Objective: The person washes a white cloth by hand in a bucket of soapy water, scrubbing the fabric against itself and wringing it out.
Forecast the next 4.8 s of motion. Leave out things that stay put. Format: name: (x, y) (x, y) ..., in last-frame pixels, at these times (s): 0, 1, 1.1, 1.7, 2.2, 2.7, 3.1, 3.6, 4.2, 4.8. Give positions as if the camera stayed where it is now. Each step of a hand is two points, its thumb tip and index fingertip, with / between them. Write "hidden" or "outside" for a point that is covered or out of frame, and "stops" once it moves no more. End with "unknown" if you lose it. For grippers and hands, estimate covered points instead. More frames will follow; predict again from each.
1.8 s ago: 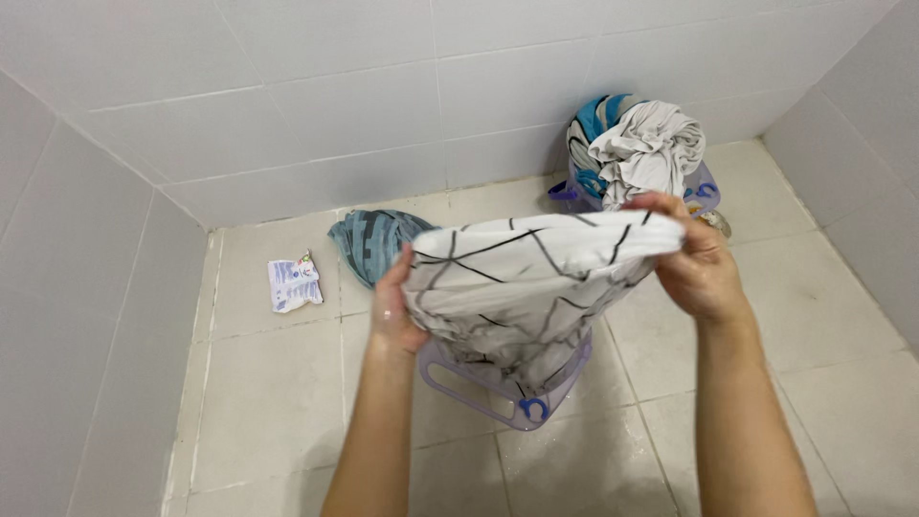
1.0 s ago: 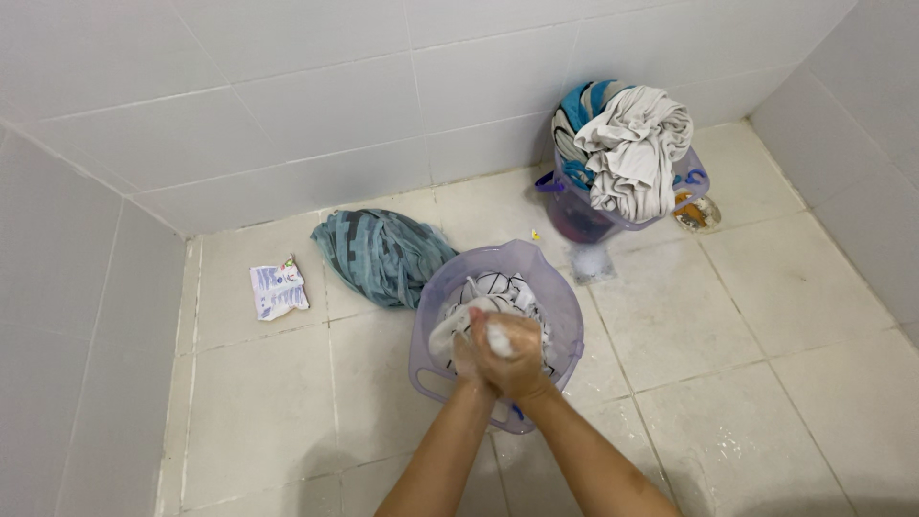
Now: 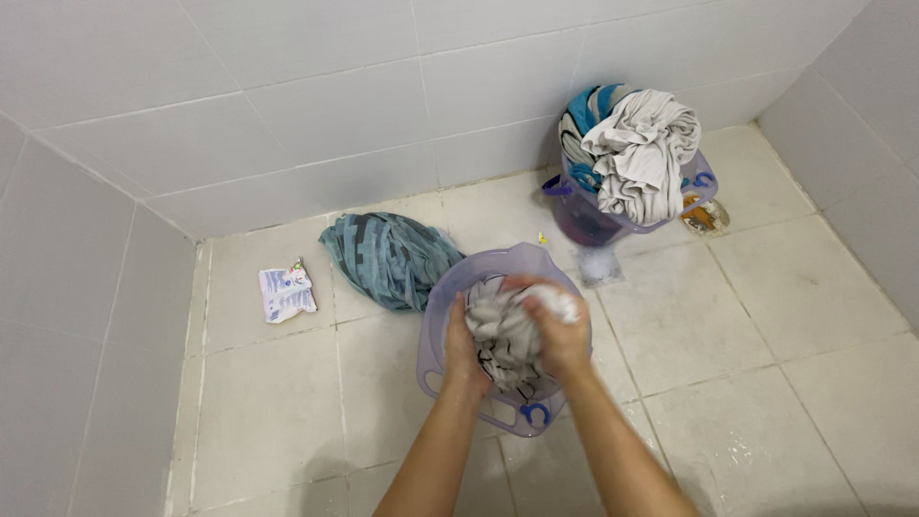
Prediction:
white cloth with black lines: (507, 330) (500, 317) (491, 322) (509, 328) (506, 326) (495, 307) (539, 294) (503, 323) (496, 336) (543, 316)
left hand: (458, 298)/(490, 302) (447, 278)/(475, 285) (437, 277)/(469, 279) (504, 321)/(497, 304) (487, 299)/(487, 303) (432, 249)/(486, 240) (412, 259)/(453, 244) (471, 309)/(517, 315) (498, 304)/(526, 304) (465, 282)/(498, 289)
right hand: (523, 299)/(517, 283) (550, 242)/(572, 236) (538, 275)/(565, 246) (518, 293)/(517, 269) (536, 343)/(511, 270) (536, 381)/(528, 347) (669, 273)/(662, 259) (481, 377)/(483, 353) (514, 297)/(530, 273) (616, 260)/(599, 230)

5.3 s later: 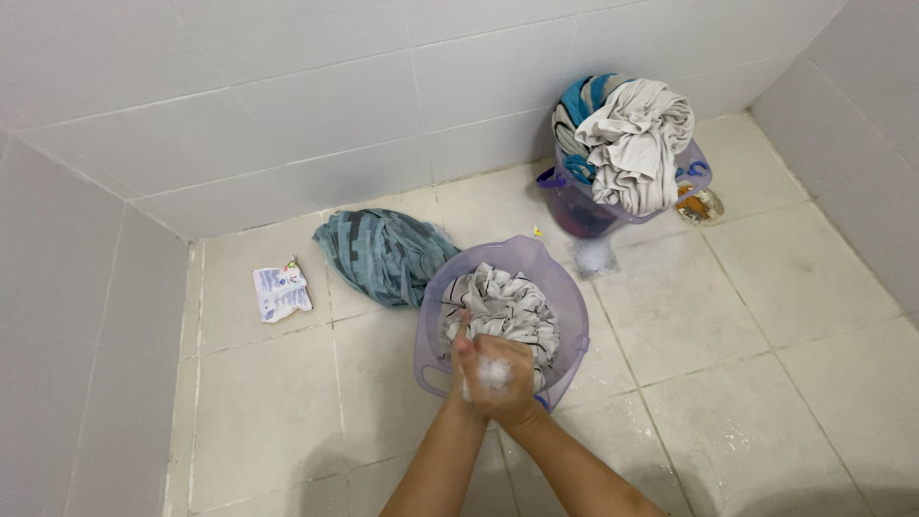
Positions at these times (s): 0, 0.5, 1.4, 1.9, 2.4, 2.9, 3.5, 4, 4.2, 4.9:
white cloth with black lines: (500, 319) (504, 329) (507, 317) (488, 318) (506, 325) (496, 325) (524, 308) (505, 311) (496, 306) (499, 307)
left hand: (469, 317)/(506, 310) (486, 285)/(496, 291) (445, 282)/(481, 272) (485, 312)/(512, 307) (453, 273)/(488, 272) (440, 269)/(469, 266) (448, 293)/(480, 284) (463, 306)/(496, 308) (486, 293)/(503, 294) (507, 356)/(474, 293)
right hand: (464, 344)/(479, 368) (505, 307)/(534, 283) (551, 267)/(547, 275) (501, 296)/(506, 308) (543, 316)/(548, 285) (512, 333)/(537, 270) (596, 261)/(584, 227) (463, 331)/(485, 344) (492, 289)/(497, 299) (529, 363)/(534, 284)

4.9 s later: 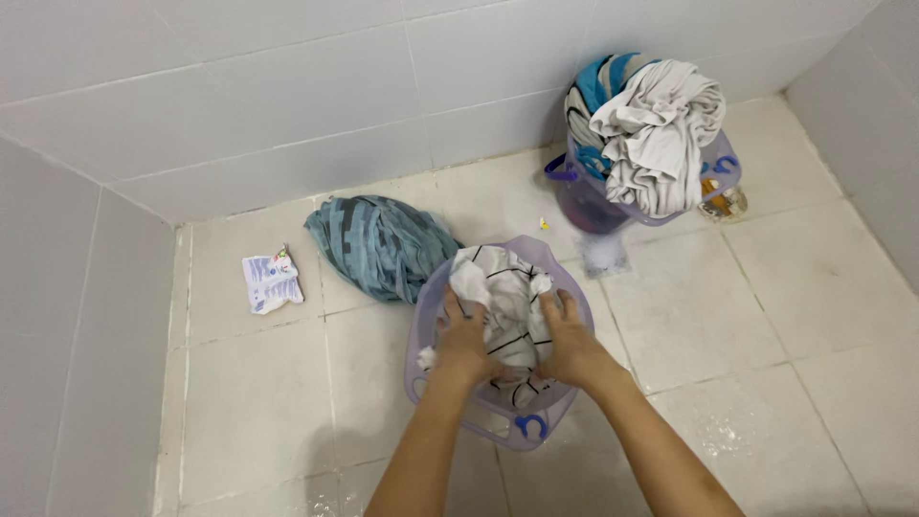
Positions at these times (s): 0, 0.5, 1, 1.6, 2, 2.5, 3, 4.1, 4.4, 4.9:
white cloth with black lines: (505, 316) (503, 327) (503, 338) (500, 353) (501, 381) (496, 387) (501, 327) (497, 355) (509, 335) (504, 356)
left hand: (513, 371)/(480, 299) (489, 360)/(489, 312) (479, 366)/(484, 340) (467, 370)/(470, 366) (476, 372)/(475, 358) (490, 375)/(483, 343) (488, 316)/(484, 279) (470, 316)/(511, 315) (491, 313)/(520, 316) (504, 311)/(500, 330)
right hand: (536, 379)/(546, 291) (526, 383)/(525, 296) (529, 383)/(523, 309) (528, 378)/(522, 315) (527, 381)/(519, 327) (523, 383)/(516, 336) (540, 358)/(530, 312) (476, 392)/(494, 368) (510, 320)/(514, 315) (517, 381)/(513, 294)

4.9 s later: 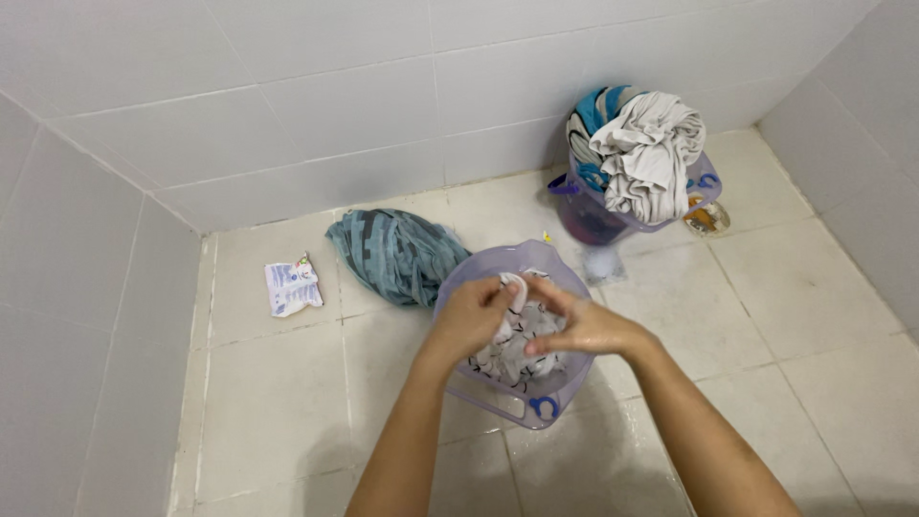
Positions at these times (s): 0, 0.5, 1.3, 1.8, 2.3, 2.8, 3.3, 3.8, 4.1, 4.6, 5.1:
white cloth with black lines: (514, 330) (541, 332) (522, 300) (521, 321) (540, 301) (508, 307) (527, 293) (523, 324) (522, 320) (500, 327) (540, 310)
left hand: (515, 289)/(510, 308) (546, 349)/(523, 306) (456, 285)/(476, 270) (492, 307)/(508, 304) (544, 321)/(538, 331) (487, 256)/(509, 250) (422, 248)/(459, 244) (487, 303)/(512, 308) (493, 312)/(510, 319) (443, 270)/(467, 272) (480, 284)/(513, 288)
right hand: (526, 349)/(520, 279) (575, 336)/(570, 321) (598, 245)/(575, 230) (506, 298)/(504, 305) (539, 250)/(563, 236) (533, 350)/(540, 319) (636, 272)/(617, 258) (508, 320)/(505, 309) (506, 323)/(505, 334) (500, 348)/(499, 312) (562, 292)/(557, 256)

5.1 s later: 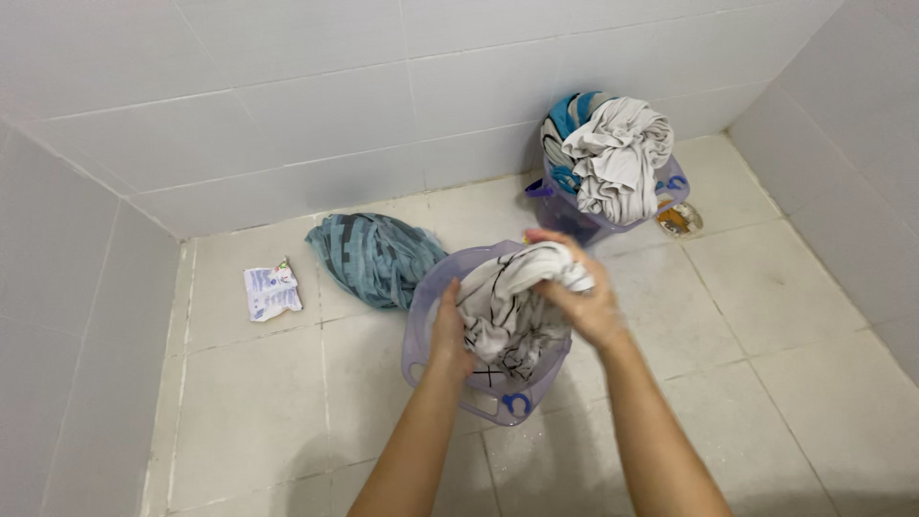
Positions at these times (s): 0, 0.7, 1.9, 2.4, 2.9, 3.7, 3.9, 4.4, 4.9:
white cloth with black lines: (514, 307) (494, 324) (487, 310) (501, 321) (472, 308) (486, 326) (486, 321) (499, 330) (488, 330)
left hand: (457, 283)/(490, 287) (477, 308)/(496, 312) (511, 332)/(487, 313) (497, 292)/(517, 310) (386, 262)/(433, 243) (453, 320)/(480, 317) (463, 319)/(482, 318) (461, 292)/(470, 307) (463, 284)/(464, 303)
right hand: (533, 288)/(528, 252) (472, 322)/(473, 321) (490, 268)/(487, 263) (541, 361)/(522, 307) (546, 345)/(540, 335) (454, 349)/(461, 361) (465, 331)/(465, 336) (537, 327)/(553, 286) (502, 364)/(511, 331)

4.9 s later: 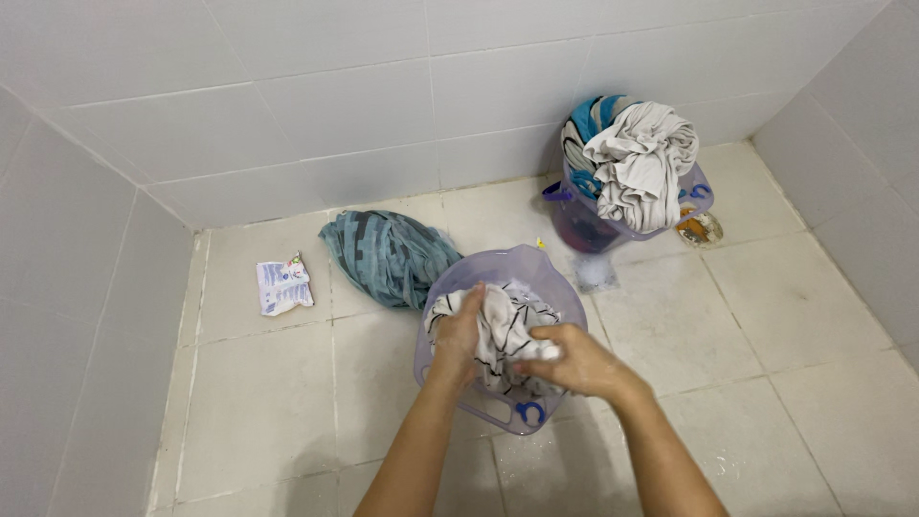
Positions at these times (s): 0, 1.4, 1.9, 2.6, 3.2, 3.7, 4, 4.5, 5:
white cloth with black lines: (503, 333) (511, 330) (503, 335) (503, 328) (514, 328) (509, 311) (518, 323) (512, 316) (489, 315)
left hand: (479, 285)/(478, 304) (485, 289)/(503, 305) (475, 282)/(484, 297) (457, 311)/(497, 313) (496, 288)/(478, 292) (494, 282)/(499, 294) (513, 302)/(501, 280) (511, 341)/(503, 335) (430, 265)/(468, 258)
right hand: (517, 369)/(526, 335) (544, 305)/(571, 263) (534, 370)/(539, 363) (455, 353)/(461, 372) (548, 286)/(548, 303) (487, 356)/(514, 286) (521, 287)/(514, 274) (542, 303)/(548, 249) (557, 373)/(551, 348)

